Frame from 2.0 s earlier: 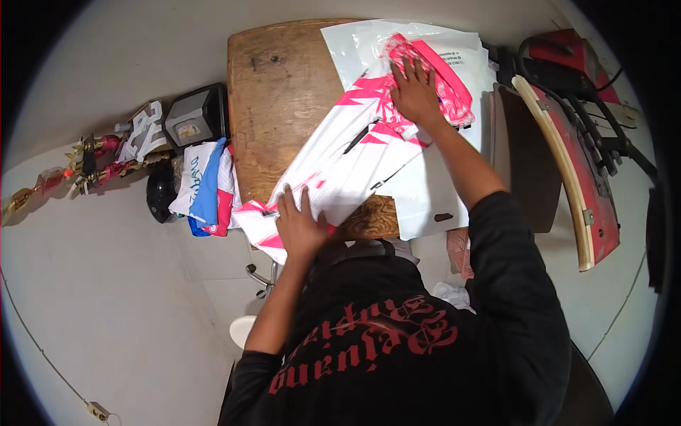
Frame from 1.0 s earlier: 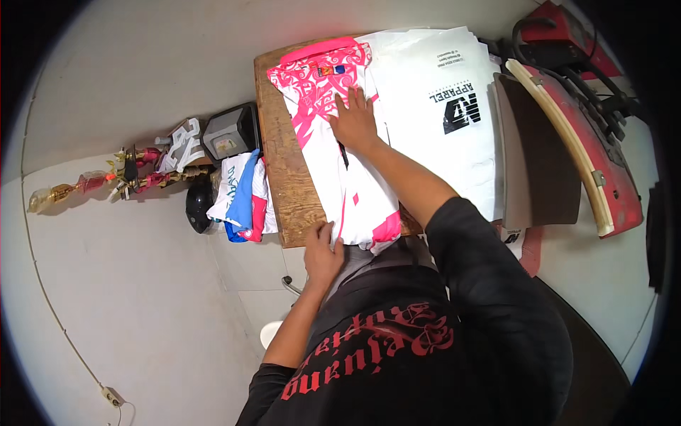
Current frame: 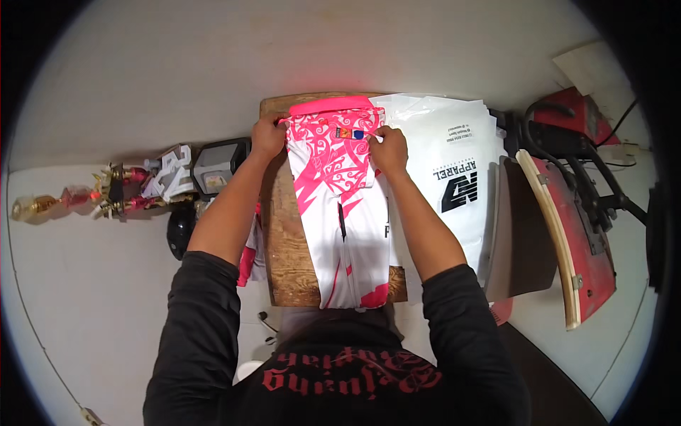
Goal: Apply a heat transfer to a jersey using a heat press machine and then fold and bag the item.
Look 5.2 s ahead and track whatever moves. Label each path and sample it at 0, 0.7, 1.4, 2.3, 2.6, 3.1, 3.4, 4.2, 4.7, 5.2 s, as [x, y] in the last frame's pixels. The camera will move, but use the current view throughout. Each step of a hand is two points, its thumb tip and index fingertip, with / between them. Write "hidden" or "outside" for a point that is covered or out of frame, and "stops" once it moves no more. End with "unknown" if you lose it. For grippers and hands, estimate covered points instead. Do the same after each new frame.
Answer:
left hand: [287, 123]/[287, 116] [296, 111]/[290, 107] [321, 142]/[314, 122] [303, 148]/[298, 136] [329, 144]/[327, 125] [286, 147]/[282, 140] [274, 150]/[271, 141] [332, 141]/[327, 125] [337, 136]/[333, 130] [337, 137]/[332, 119]
right hand: [369, 137]/[377, 133] [380, 148]/[383, 139] [347, 127]/[362, 117] [329, 195]/[323, 186] [349, 156]/[345, 149] [310, 143]/[312, 128] [296, 158]/[302, 141] [369, 138]/[385, 134] [366, 141]/[380, 119] [354, 147]/[372, 125]

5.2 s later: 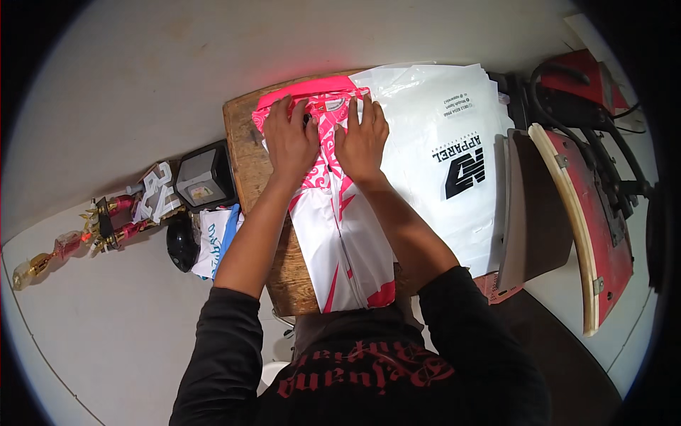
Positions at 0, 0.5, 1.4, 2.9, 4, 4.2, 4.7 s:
pink and white jersey: [334, 194] [335, 191] [332, 190] [321, 194] [321, 192] [321, 195] [321, 211]
left hand: [315, 120]/[306, 100] [317, 127]/[307, 101] [311, 107]/[312, 97] [264, 126]/[262, 110] [296, 134]/[287, 112] [296, 137]/[286, 113] [305, 259]/[305, 258]
right hand: [338, 128]/[355, 100] [319, 127]/[330, 100] [347, 91]/[357, 89] [291, 131]/[297, 119] [299, 130]/[298, 108] [302, 139]/[306, 114] [350, 221]/[346, 213]

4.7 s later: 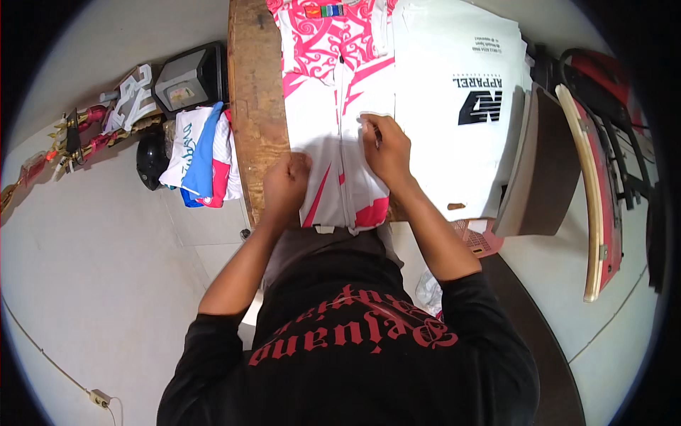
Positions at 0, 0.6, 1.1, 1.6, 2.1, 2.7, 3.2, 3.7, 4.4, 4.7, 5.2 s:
pink and white jersey: [340, 110] [346, 120] [354, 135] [350, 139] [350, 135] [349, 134] [341, 162] [338, 200] [338, 202] stops
left hand: [310, 160]/[308, 160] [327, 234]/[313, 216] [306, 229]/[304, 232] [309, 231]/[307, 231] [314, 232]/[313, 233] [300, 227]/[299, 223] [307, 235]/[307, 230] [298, 238]/[295, 231] [298, 242]/[295, 235] [299, 245]/[294, 237] [298, 251]/[289, 236]
right hand: [371, 127]/[369, 118] [375, 222]/[387, 223] [389, 214]/[387, 210] [354, 241]/[349, 242] [362, 222]/[377, 211] [389, 223]/[385, 223] [380, 229]/[382, 236] [376, 233]/[375, 234] [379, 245]/[376, 243] [388, 245]/[383, 244] [381, 250]/[381, 245]

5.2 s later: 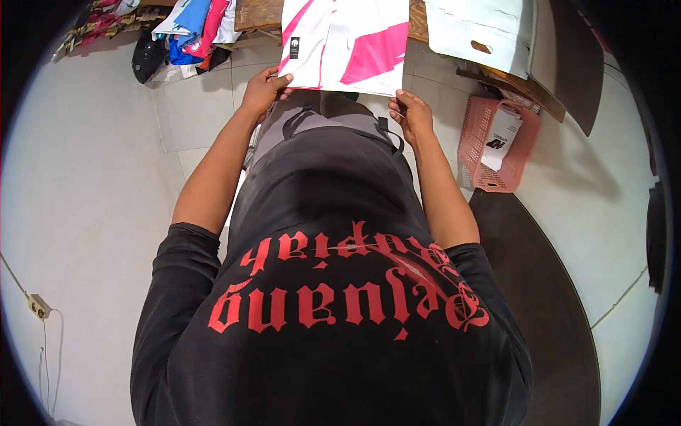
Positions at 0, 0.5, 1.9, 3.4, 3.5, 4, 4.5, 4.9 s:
pink and white jersey: [346, 28] [346, 27] outside outside outside outside outside outside
left hand: [293, 76]/[285, 69] [287, 76]/[289, 61] outside outside outside outside outside outside
right hand: [397, 92]/[397, 91] [402, 90]/[395, 83] outside outside outside [403, 2]/outside [415, 12]/[420, 7] outside

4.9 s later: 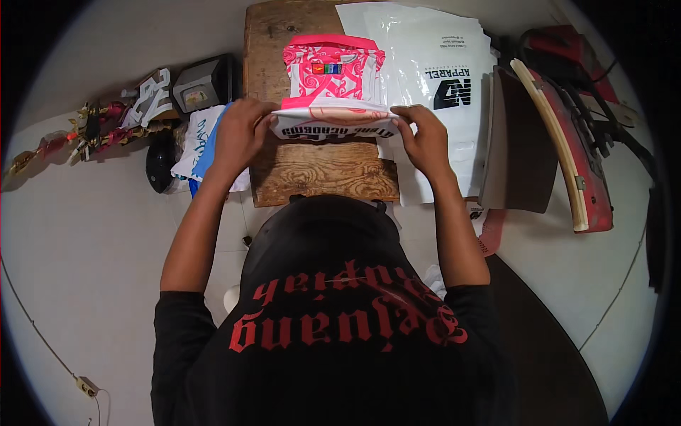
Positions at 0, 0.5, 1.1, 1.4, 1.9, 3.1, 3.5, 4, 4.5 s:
pink and white jersey: [334, 96] [330, 79] [332, 83] [334, 68] [330, 77] [331, 118] [325, 111] stops
left hand: [271, 117]/[272, 108] [285, 42]/[284, 41] [300, 52]/[294, 47] [298, 39]/[293, 35] [283, 119]/[286, 110] [293, 83]/[284, 75] [281, 74]/[273, 73] [289, 72]/[280, 57] [328, 99]/[325, 72]
right hand: [397, 120]/[396, 112] [377, 46]/[377, 44] [365, 54]/[368, 49] [374, 42]/[377, 37] [375, 118]/[372, 109] [375, 91]/[377, 88] [368, 75]/[379, 75] [372, 76]/[381, 64] [332, 102]/[345, 78]

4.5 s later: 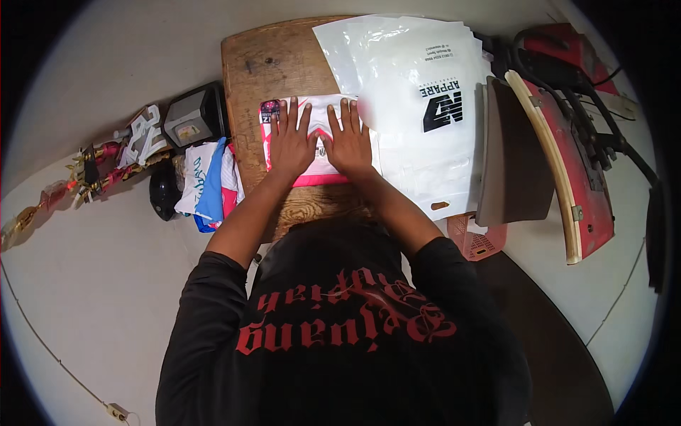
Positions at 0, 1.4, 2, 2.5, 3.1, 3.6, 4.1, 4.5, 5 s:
pink and white jersey: [317, 140] [305, 174] [305, 174] [305, 174] [320, 193] [327, 213] [339, 254] [340, 244] [354, 252]
white N7 Apparel plastic bag: [426, 113] [381, 110] [312, 166] [301, 127] [307, 108] stops
left hand: [317, 130]/[310, 102] [312, 188]/[308, 167] [277, 195]/[275, 185] [271, 158]/[264, 148] [267, 201]/[255, 186] [294, 218]/[287, 215] [327, 246]/[312, 235] [343, 234]/[331, 225] [335, 238]/[336, 242]
right hand: [322, 134]/[333, 105] [365, 160]/[366, 151] [372, 206]/[377, 187] [374, 168]/[385, 158] [368, 181]/[382, 164] [368, 201]/[374, 197] [367, 240]/[373, 221] [345, 260]/[351, 228] [371, 251]/[370, 232]

